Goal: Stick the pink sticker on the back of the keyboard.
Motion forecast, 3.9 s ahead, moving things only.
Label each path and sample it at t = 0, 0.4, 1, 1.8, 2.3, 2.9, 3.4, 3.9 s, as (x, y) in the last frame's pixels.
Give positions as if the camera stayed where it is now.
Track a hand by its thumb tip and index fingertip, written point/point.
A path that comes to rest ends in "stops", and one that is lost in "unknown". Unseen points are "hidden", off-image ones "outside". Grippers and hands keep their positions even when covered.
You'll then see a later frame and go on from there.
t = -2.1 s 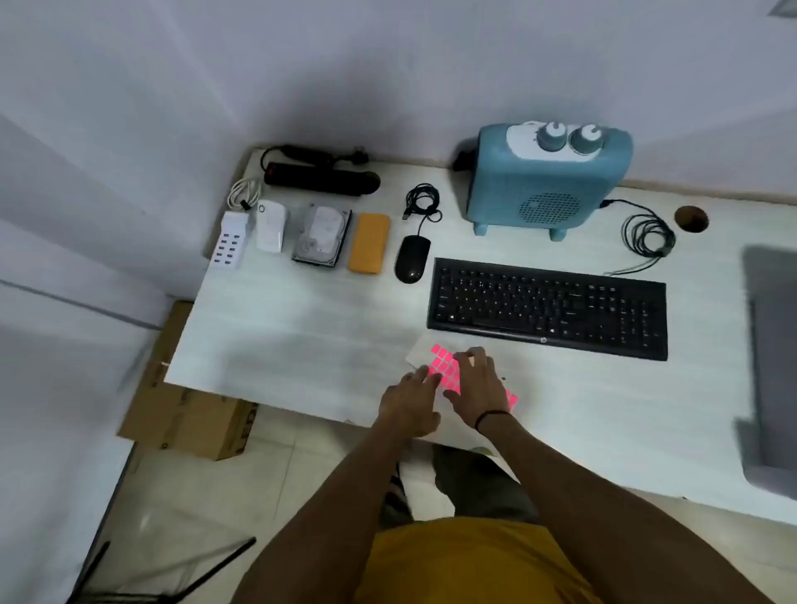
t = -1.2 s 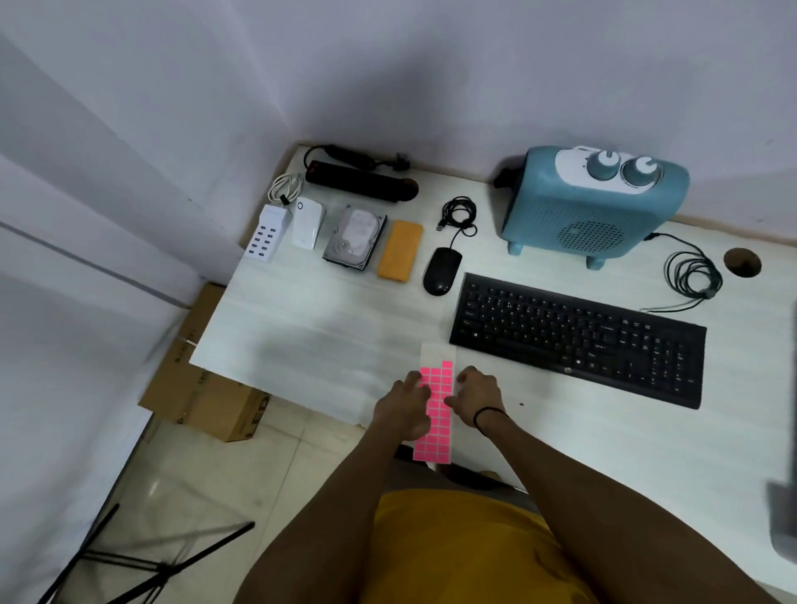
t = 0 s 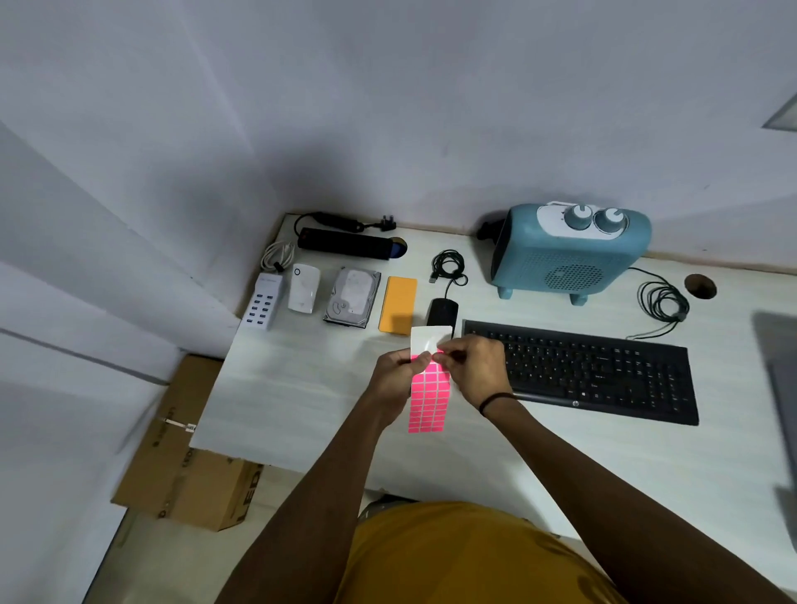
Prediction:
sheet of pink stickers: (431, 380) (427, 387) (433, 408) (469, 419) stops
black keyboard: (579, 371) (579, 371) (579, 371) (579, 371) (573, 366) (583, 362) (597, 380) (596, 413)
small pink sticker: (442, 352) (439, 352) (454, 357) (497, 358) (568, 366) (581, 346) (585, 343) (565, 389)
left hand: (427, 355)/(433, 358) (426, 355)/(433, 357) (420, 383)/(418, 383) (473, 347)/(466, 339) (529, 376)/(521, 321) (539, 368)/(530, 328) (528, 373)/(536, 367) (510, 417)/(528, 406)
right hand: (438, 356)/(441, 346) (439, 354)/(438, 351) (454, 360)/(458, 362) (504, 362)/(502, 357) (568, 366)/(570, 363) (580, 348)/(580, 344) (582, 345)/(584, 341) (566, 389)/(568, 385)

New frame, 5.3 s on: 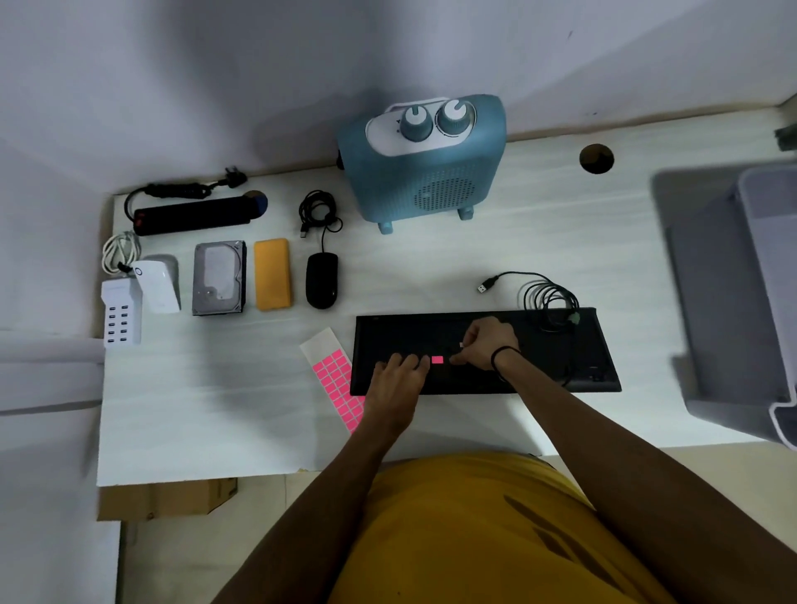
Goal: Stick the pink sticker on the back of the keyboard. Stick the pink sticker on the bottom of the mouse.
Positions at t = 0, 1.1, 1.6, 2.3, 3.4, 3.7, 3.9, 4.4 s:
sheet of pink stickers: (340, 385) (340, 385) (340, 385) (340, 385) (327, 397) (324, 396) (321, 407) (324, 404)
black keyboard: (483, 354) (492, 291) (480, 303) stops
left hand: (407, 381)/(424, 348) (414, 299)/(415, 280) (425, 303)/(412, 286) (423, 296)/(412, 279) (323, 423)/(314, 385) (319, 426)/(315, 382) stops
right hand: (449, 360)/(465, 348) (544, 203)/(553, 217) (535, 215)/(556, 190) (443, 278)/(447, 265) (338, 380)/(354, 379) (330, 380)/(353, 364) (337, 384)/(363, 378) (331, 377)/(363, 369)

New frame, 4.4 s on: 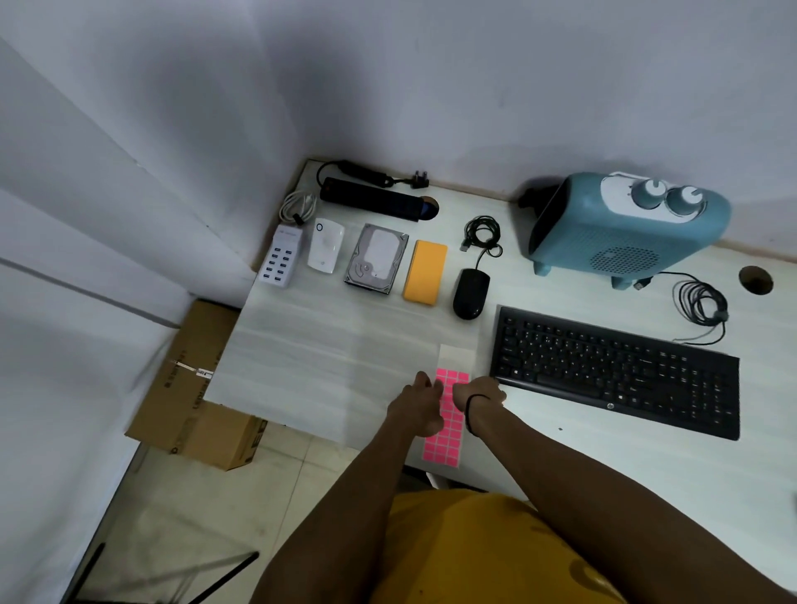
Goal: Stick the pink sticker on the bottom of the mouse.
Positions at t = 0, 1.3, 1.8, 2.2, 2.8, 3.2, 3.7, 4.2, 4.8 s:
sheet of pink stickers: (450, 406) (463, 374) (448, 370) (450, 371) (436, 397) (446, 393) stops
black wired mouse: (471, 294) (471, 294) (471, 294) (471, 294) (471, 294) (471, 294) (479, 281) (504, 258) (526, 256)
small pink sticker: hidden (451, 332) (452, 330) (471, 327) (488, 335) (504, 310) (538, 287) (536, 252) (544, 239)
left hand: (432, 422)/(435, 383) (443, 340)/(448, 330) (449, 337)/(448, 331) (439, 342)/(441, 339) (424, 368)/(417, 375) (479, 290)/(460, 278) (490, 290)/(476, 271) (495, 246)/(517, 242) (512, 244)/(547, 243)
right hand: (455, 384)/(480, 388) (459, 338)/(455, 320) (453, 336)/(452, 334) (476, 332)/(472, 332) (492, 335)/(487, 335) (511, 304)/(507, 303) (540, 284)/(539, 285) (536, 257)/(540, 250) (545, 243)/(549, 238)

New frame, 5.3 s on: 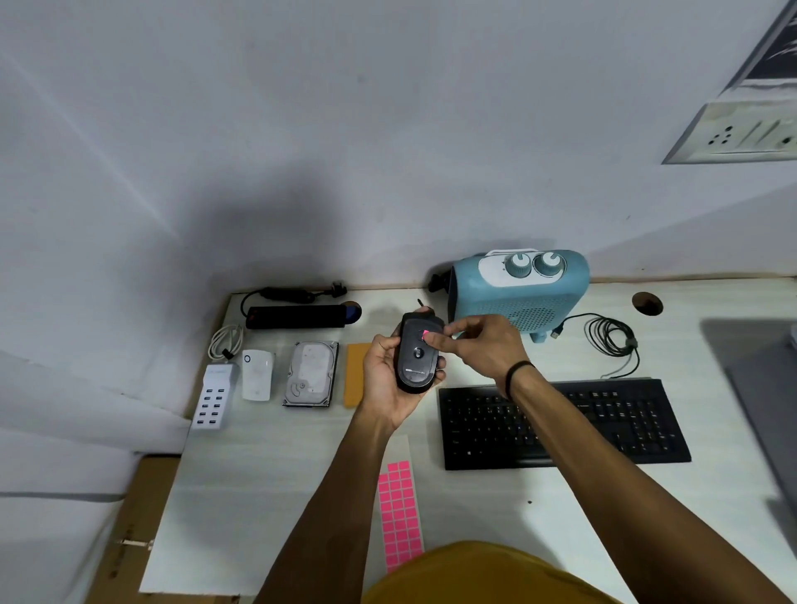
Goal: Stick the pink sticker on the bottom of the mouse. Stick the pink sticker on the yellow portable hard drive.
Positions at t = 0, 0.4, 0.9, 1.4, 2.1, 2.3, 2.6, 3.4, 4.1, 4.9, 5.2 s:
black wired mouse: (417, 352) (422, 355) (419, 359) (417, 389) (406, 386) (405, 383) (404, 383) (404, 390) stops
small pink sticker: (427, 335) (428, 339) (429, 346) (427, 390) hidden hidden hidden hidden hidden hidden hidden
left hand: (408, 336)/(437, 327) (437, 338)/(433, 319) (409, 328)/(432, 321) (414, 376)/(418, 370) (419, 383)/(393, 376) (422, 380)/(390, 372) (421, 388)/(388, 375) (468, 456)/(482, 413) (460, 471)/(470, 422) (387, 481)/(390, 495) (391, 472)/(377, 479)
right hand: (424, 336)/(444, 338) (436, 342)/(438, 352) (445, 329)/(436, 342) (421, 327)/(415, 335) (413, 330)/(414, 329) (411, 336)/(414, 325) (421, 352)/(429, 339) (576, 445)/(594, 405) (559, 436)/(574, 397) (413, 498)/(404, 464) (411, 491)/(411, 461)

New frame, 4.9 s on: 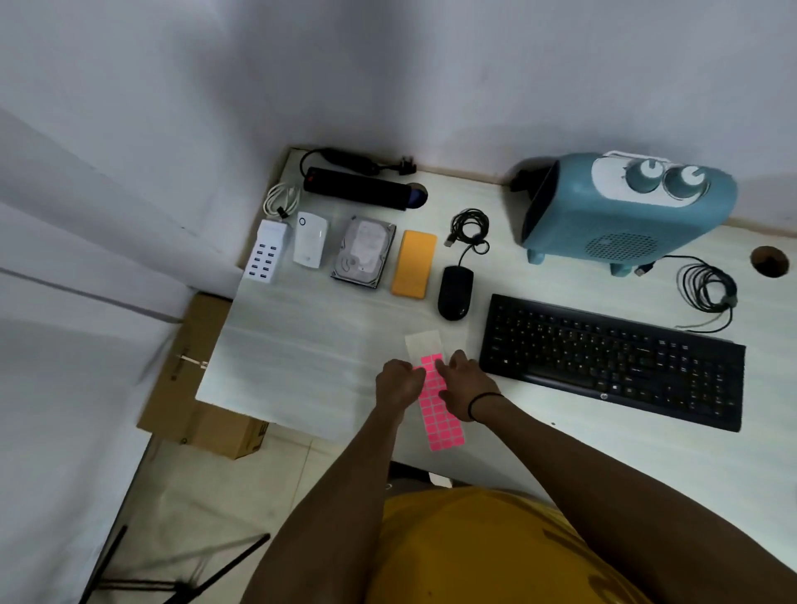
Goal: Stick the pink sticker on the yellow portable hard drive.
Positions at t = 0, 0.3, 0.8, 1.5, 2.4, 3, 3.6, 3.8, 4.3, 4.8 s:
sheet of pink stickers: (435, 391) (437, 385) (431, 383) (433, 371) (405, 392) stops
yellow portable hard drive: (413, 264) (413, 264) (413, 264) (413, 264) (413, 264) (416, 259) (421, 257) (433, 259) (465, 275) (478, 278)
small pink sticker: hidden hidden hidden (433, 335) (433, 356) (446, 306) (471, 274) (475, 260) (484, 262) (489, 268)
left hand: (421, 371)/(420, 384) (427, 365)/(411, 367) (428, 368)/(421, 365) (423, 353)/(430, 347) (390, 368)/(392, 375) (422, 282)/(407, 265) (435, 253)/(407, 227) (428, 253)/(431, 227) (455, 259)/(475, 236) (472, 267)/(486, 234)
right hand: (442, 392)/(439, 360) (442, 385)/(446, 359) (437, 367)/(437, 371) (425, 342)/(432, 329) (435, 353)/(433, 356) (448, 307)/(446, 307) (473, 278)/(469, 275) (480, 263)/(475, 258) (484, 263)/(488, 257) (484, 265)/(505, 244)

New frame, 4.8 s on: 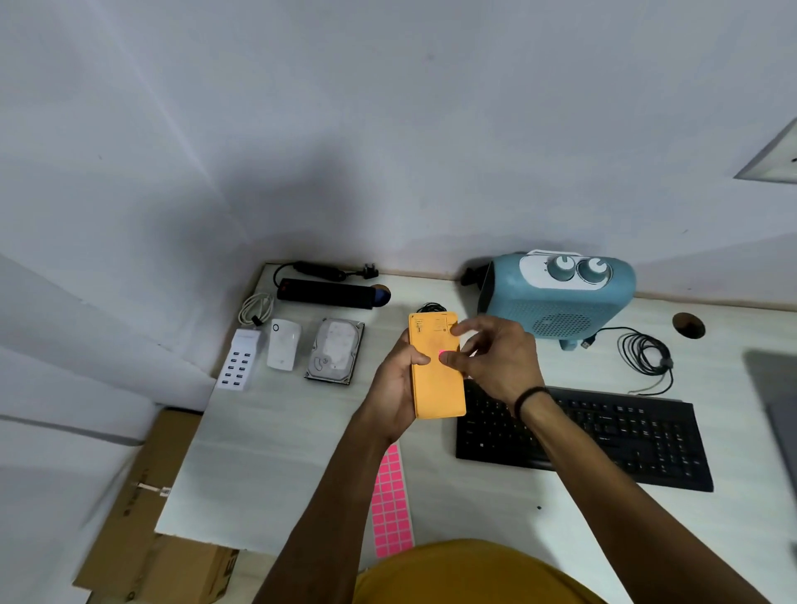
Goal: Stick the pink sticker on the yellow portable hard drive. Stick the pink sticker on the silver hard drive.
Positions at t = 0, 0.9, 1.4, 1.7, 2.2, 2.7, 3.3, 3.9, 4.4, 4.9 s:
sheet of pink stickers: (391, 488) (391, 488) (391, 488) (391, 488) (391, 488) (391, 488) (386, 485) (368, 477) (370, 453) (376, 477)
yellow portable hard drive: (437, 365) (421, 372) (377, 355) (385, 349) (379, 358) (375, 365) stops
small pink sticker: (392, 449) (392, 449) (392, 449) (392, 449) (392, 449) (391, 449) (391, 449) (373, 443) (375, 419) (384, 445)
left hand: (429, 356)/(438, 327) (398, 354)/(419, 344) (386, 337)/(370, 319) (402, 352)/(383, 325) (397, 361)/(379, 333) (391, 416)/(381, 406) (386, 491)/(379, 472) (362, 455)/(352, 451) (366, 434)/(370, 434) (373, 455)/(378, 455)
right hand: (439, 354)/(454, 334) (437, 362)/(428, 345) (408, 369)/(404, 357) (420, 366)/(417, 357) (420, 370)/(419, 360) (404, 421)/(403, 412) (393, 472)/(395, 477) (373, 458)/(377, 464) (376, 431)/(377, 414) (386, 447)/(385, 448)

